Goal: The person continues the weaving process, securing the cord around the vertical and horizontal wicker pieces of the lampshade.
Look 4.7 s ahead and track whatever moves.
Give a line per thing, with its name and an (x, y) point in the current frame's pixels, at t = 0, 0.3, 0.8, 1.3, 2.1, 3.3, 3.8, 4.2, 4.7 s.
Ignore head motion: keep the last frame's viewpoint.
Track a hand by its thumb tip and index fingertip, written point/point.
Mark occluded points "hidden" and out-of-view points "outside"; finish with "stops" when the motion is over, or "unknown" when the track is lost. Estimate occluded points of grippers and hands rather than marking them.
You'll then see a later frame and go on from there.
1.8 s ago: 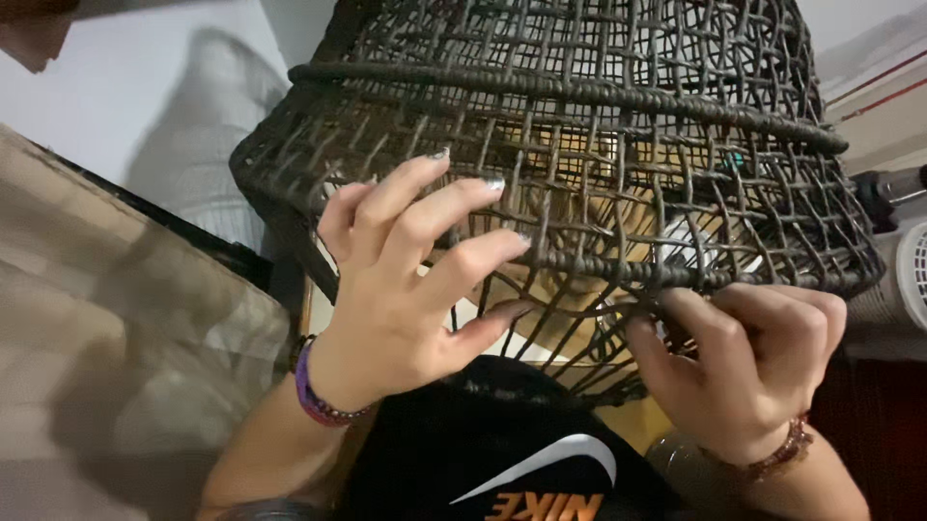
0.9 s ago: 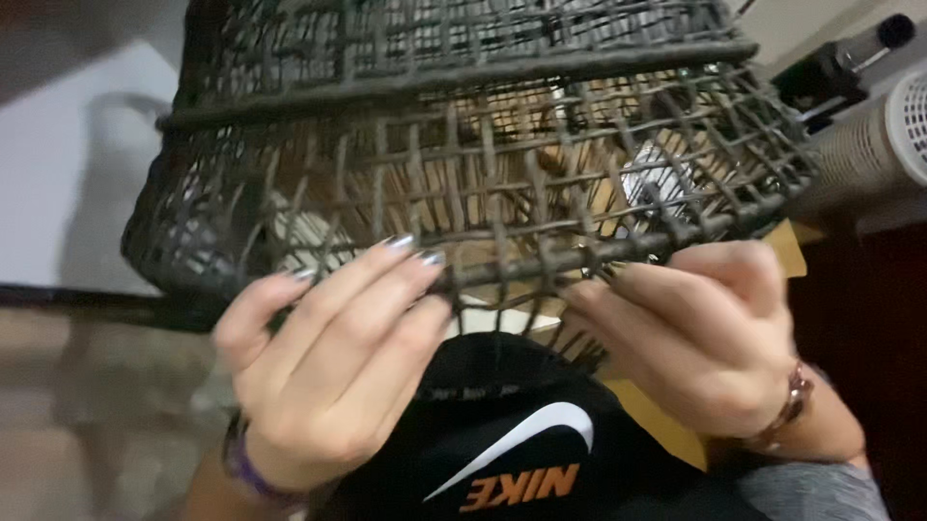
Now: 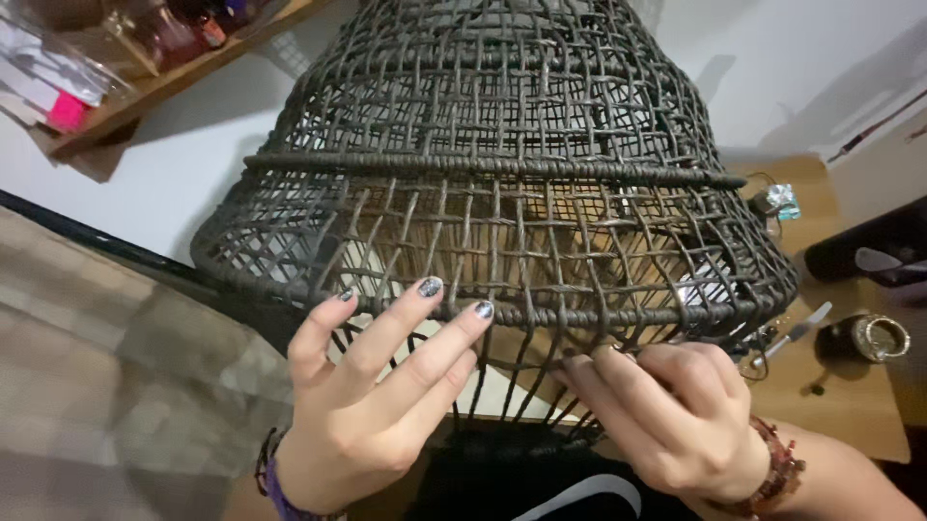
dark woven wicker lampshade: (492, 203) (503, 199) (486, 205) (513, 197) (537, 200) (526, 210) (478, 210) (399, 226) (398, 233)
dark weaving cord: (558, 362) (555, 364) (655, 341) (650, 351) (648, 362) (634, 335) (596, 343) (547, 342) (547, 342)
left hand: (477, 352)/(469, 359) (482, 350)/(479, 337) (474, 367)/(470, 359) (548, 342)/(556, 343) (574, 330)/(562, 338) (554, 324)/(520, 291) (374, 446)/(346, 382) (366, 430)/(349, 355) (378, 416)/(354, 341)
right hand: (566, 378)/(576, 362) (565, 355)/(585, 359) (675, 341)/(681, 329) (689, 340)/(708, 323) (723, 343)/(717, 341) (695, 319)/(740, 355) (586, 385)/(603, 369) (488, 358)/(499, 367) (486, 378)/(503, 366)

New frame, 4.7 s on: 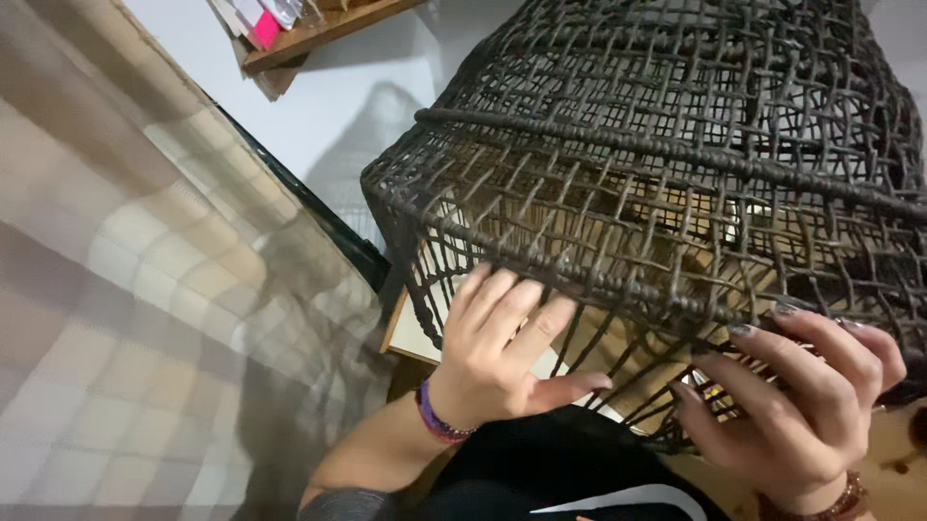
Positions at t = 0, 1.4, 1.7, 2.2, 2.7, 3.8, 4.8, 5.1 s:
dark woven wicker lampshade: (645, 203) (690, 204) (699, 205) (721, 218) (816, 236) (800, 248) (699, 224) (679, 218)
dark weaving cord: (681, 352) (681, 352) (681, 352) (827, 377) (749, 360) (822, 364) (835, 354) (832, 345)
left hand: (606, 385)/(568, 301) (697, 405)/(656, 337) (750, 405)/(658, 354) (750, 402)/(743, 371) (825, 351)/(799, 309) (773, 438)/(729, 395) (777, 398)/(762, 362) (602, 373)/(557, 318)
right hand: (677, 376)/(697, 369) (728, 390)/(761, 334) (736, 402)/(769, 336) outside (887, 385)/(894, 375) outside outside (917, 374)/(900, 402)

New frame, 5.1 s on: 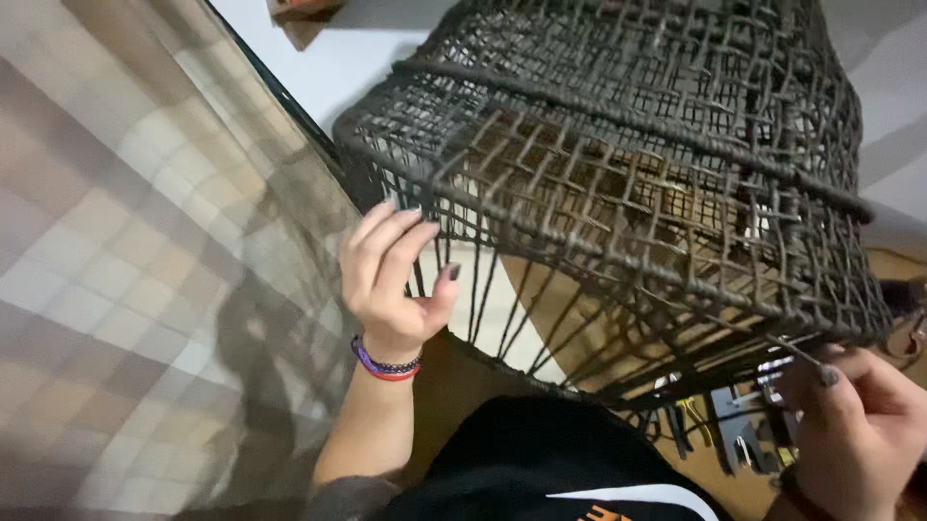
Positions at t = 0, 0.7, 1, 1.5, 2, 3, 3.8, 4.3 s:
dark woven wicker lampshade: (608, 181) (596, 180) (596, 180) (614, 183) (610, 190) (590, 199) (618, 186) (618, 186)
dark weaving cord: (794, 352) (744, 346) (746, 341) (756, 327) (787, 348) (780, 342) (750, 344) (701, 339)
left hand: (456, 280)/(443, 237) (472, 290)/(426, 221) (716, 429)/(702, 369) (765, 369)/(754, 319) (752, 354)/(737, 321) (670, 394)/(678, 398) (681, 406)/(677, 348) (662, 373)/(644, 340)
right hand: (819, 364)/(804, 394) (780, 364)/(771, 353) (781, 352)/(767, 347) (784, 339)/(769, 341) (827, 371)/(843, 356) (781, 372)/(774, 358) (754, 366)/(767, 365) (737, 362)/(756, 359)

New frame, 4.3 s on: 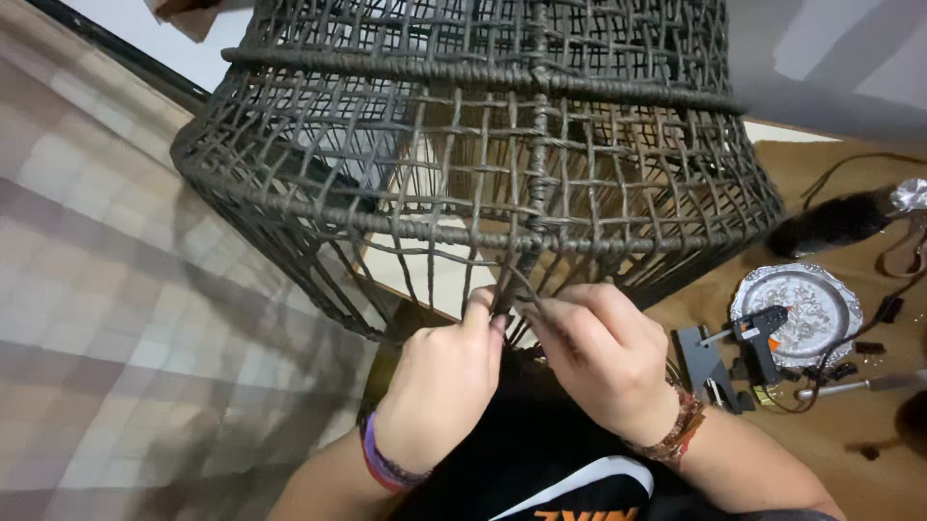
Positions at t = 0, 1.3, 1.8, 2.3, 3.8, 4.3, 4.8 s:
dark weaving cord: (521, 289) (393, 320) (598, 386) (258, 388) (438, 464) (368, 449) (495, 409)
left hand: (499, 327)/(487, 295) (326, 370)/(366, 401) (396, 501)/(401, 492) (165, 345)/(211, 373) (412, 462)/(423, 459) outside/(316, 421) (471, 497)/(489, 412)
right hand: (534, 311)/(547, 306) (431, 383)/(442, 371) (445, 434)/(438, 377) (453, 431)/(464, 425) (469, 508)/(491, 478) (417, 504)/(456, 484) (460, 474)/(502, 465)

